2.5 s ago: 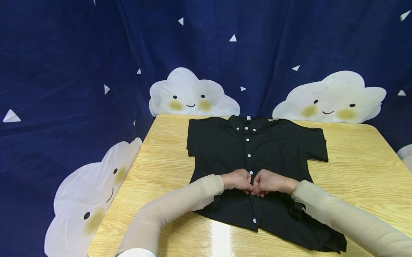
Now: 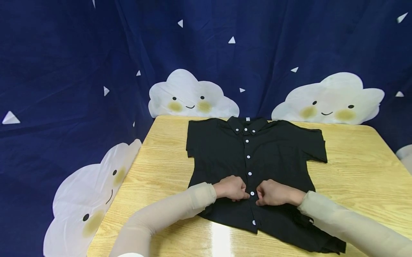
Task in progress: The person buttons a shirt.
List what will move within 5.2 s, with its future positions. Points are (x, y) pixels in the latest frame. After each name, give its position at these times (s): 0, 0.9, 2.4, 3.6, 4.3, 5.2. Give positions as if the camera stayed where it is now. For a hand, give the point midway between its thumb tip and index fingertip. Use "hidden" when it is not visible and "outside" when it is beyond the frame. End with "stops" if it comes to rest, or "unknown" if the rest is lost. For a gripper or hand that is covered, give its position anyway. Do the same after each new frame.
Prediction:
left hand: (245, 197) (251, 211) (253, 227) (256, 222) (256, 222) (253, 221)
right hand: (261, 203) (259, 216) (261, 223) (264, 226) (262, 221) (260, 222)

